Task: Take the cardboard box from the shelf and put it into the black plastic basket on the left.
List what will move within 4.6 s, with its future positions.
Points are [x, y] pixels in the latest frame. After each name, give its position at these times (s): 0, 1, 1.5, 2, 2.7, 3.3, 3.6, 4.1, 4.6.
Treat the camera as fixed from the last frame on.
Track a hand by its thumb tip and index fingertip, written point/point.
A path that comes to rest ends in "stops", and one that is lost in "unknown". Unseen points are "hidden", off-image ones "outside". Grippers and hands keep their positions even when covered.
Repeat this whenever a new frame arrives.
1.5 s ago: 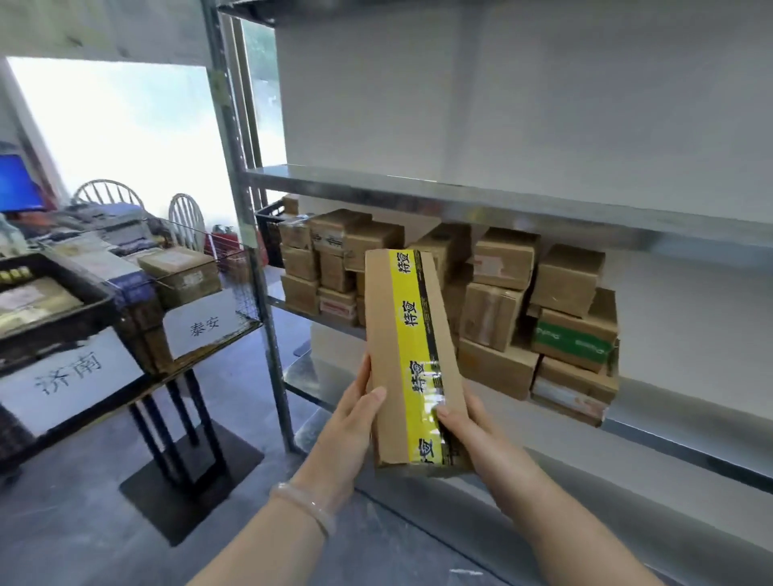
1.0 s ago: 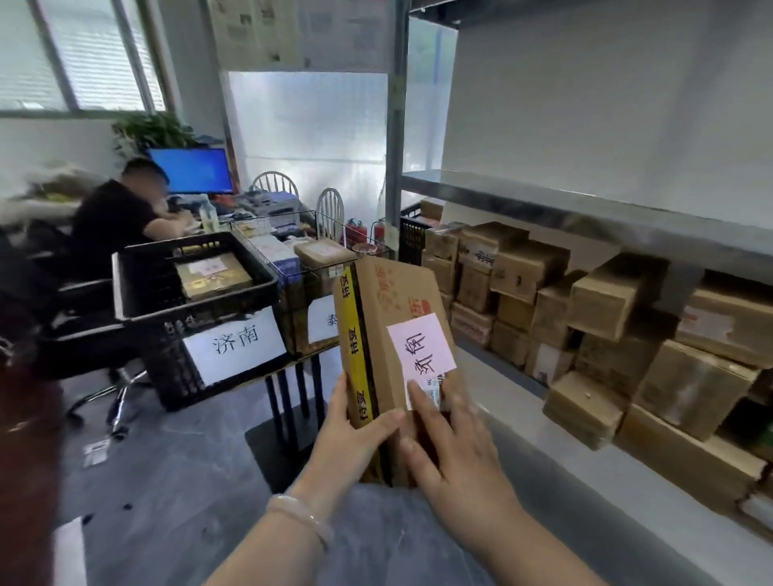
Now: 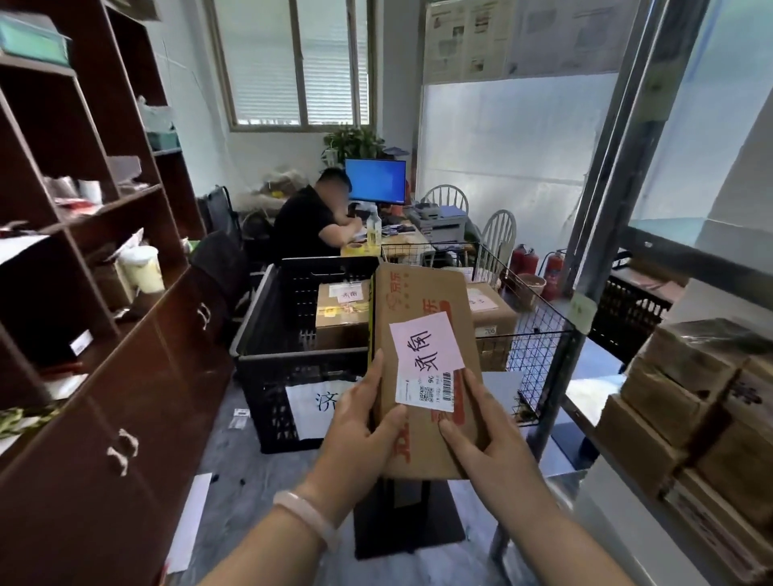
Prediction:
long cardboard box with yellow tape: [425, 369] [337, 286] [357, 286] stops
left hand: [404, 399]/[380, 348] [330, 296]/[321, 275] [354, 298]/[343, 277] [408, 299]/[402, 263] outside unknown
right hand: [439, 420]/[465, 367] [340, 293]/[352, 280] [350, 293]/[363, 276] [416, 327]/[448, 294] unknown

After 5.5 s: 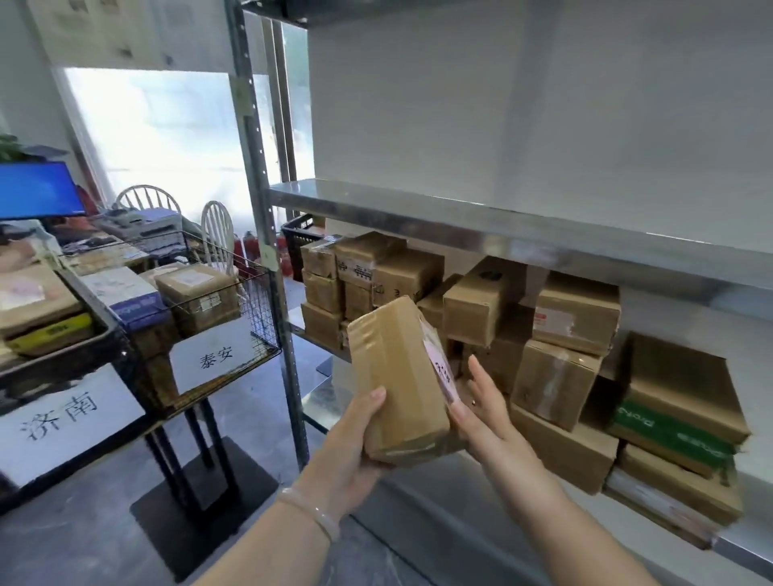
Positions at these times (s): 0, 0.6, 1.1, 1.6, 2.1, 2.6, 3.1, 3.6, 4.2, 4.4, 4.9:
small cardboard box with pink note: [402, 381] [200, 335] [80, 316] outside outside outside outside outside outside outside outside
left hand: [392, 390]/[393, 389] [160, 348]/[149, 327] [34, 326]/[11, 312] outside outside outside outside outside outside outside outside
right hand: [453, 410]/[466, 353] [157, 365]/[181, 312] [64, 326]/[74, 284] [43, 267]/[49, 251] outside outside outside outside outside outside outside

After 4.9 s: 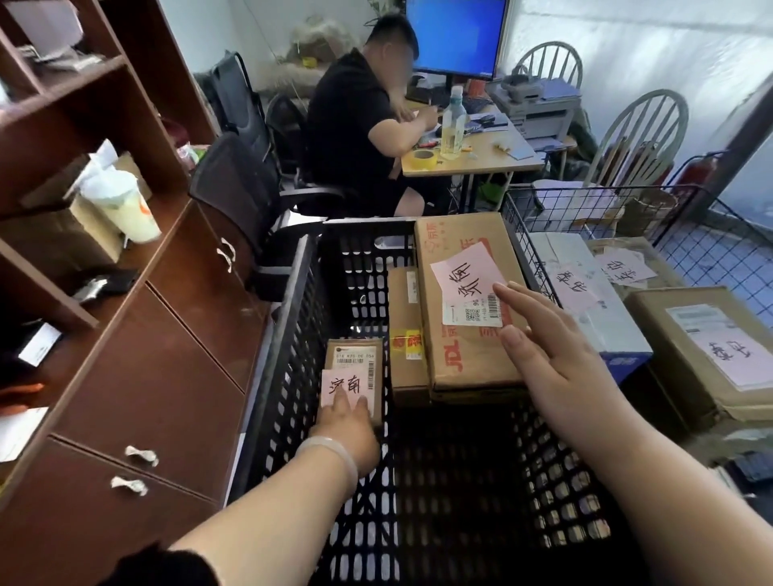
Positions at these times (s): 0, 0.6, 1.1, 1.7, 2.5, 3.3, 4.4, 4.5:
small cardboard box with pink note: [351, 382] [356, 338] [360, 320] stops
left hand: [371, 437]/[362, 394] [378, 408]/[360, 361] [364, 336]/[373, 299] unknown
right hand: [511, 327]/[497, 280] [496, 359]/[496, 298] [504, 453]/[549, 360] unknown

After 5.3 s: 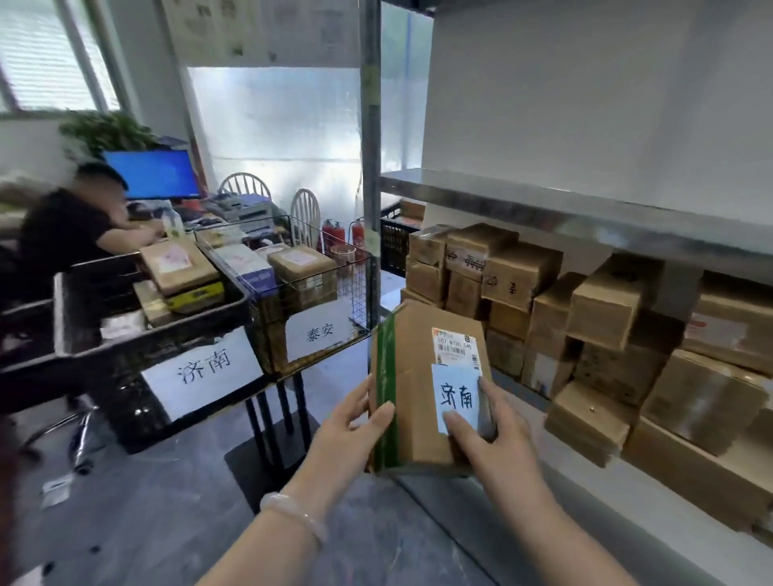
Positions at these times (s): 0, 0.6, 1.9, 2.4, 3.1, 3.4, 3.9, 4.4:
cardboard box with green tape: [429, 389] [347, 294] [107, 273] [113, 281] [96, 282] [95, 284] stops
left hand: [399, 402]/[382, 371] [332, 317]/[297, 292] [81, 267]/[54, 267] [95, 279]/[69, 278] [130, 280]/[102, 274] [133, 288]/[111, 271] [143, 262]/[119, 242] [267, 267]/[267, 233]
right hand: [448, 412]/[480, 373] [368, 307]/[383, 270] [134, 240]/[136, 227] [143, 229]/[138, 217] [149, 234]/[146, 228] [149, 238]/[147, 232] [172, 255]/[176, 230] [264, 280]/[286, 243]

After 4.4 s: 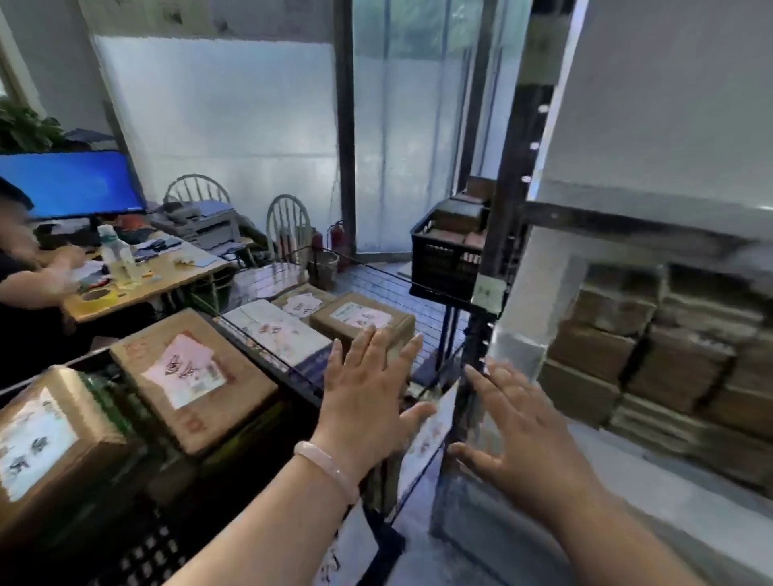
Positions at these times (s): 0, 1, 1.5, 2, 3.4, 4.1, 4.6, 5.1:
printed cardboard box with white tape and green note: hidden outside outside outside hidden outside outside [309, 535]

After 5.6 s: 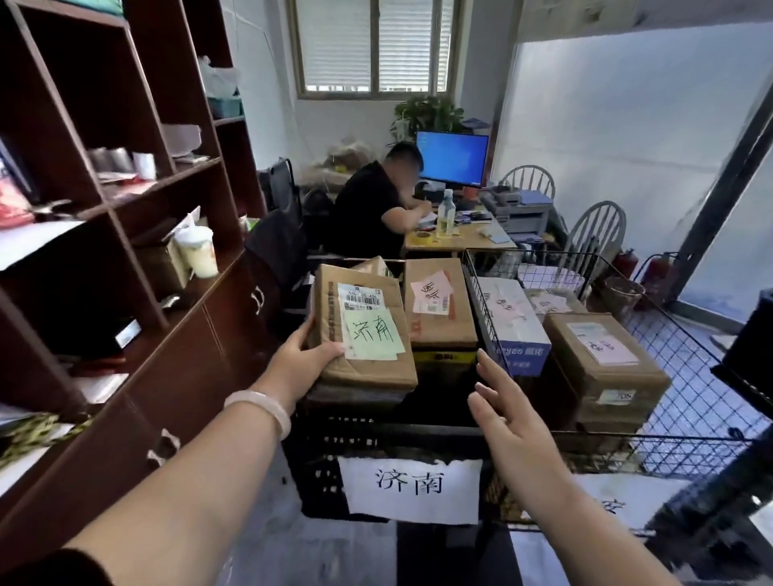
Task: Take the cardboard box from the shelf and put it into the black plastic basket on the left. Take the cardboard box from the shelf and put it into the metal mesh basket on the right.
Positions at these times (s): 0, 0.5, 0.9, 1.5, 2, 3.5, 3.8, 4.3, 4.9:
printed cardboard box with white tape and green note: [362, 338] [368, 375] [365, 395] [365, 395] [365, 395] hidden hidden hidden hidden
left hand: [346, 344]/[321, 314] [344, 372]/[352, 367] [356, 391]/[337, 346] [460, 374]/[464, 315] outside unknown
right hand: [471, 394]/[481, 350] [443, 359]/[447, 324] [434, 356]/[439, 325] [464, 398]/[498, 346] outside unknown

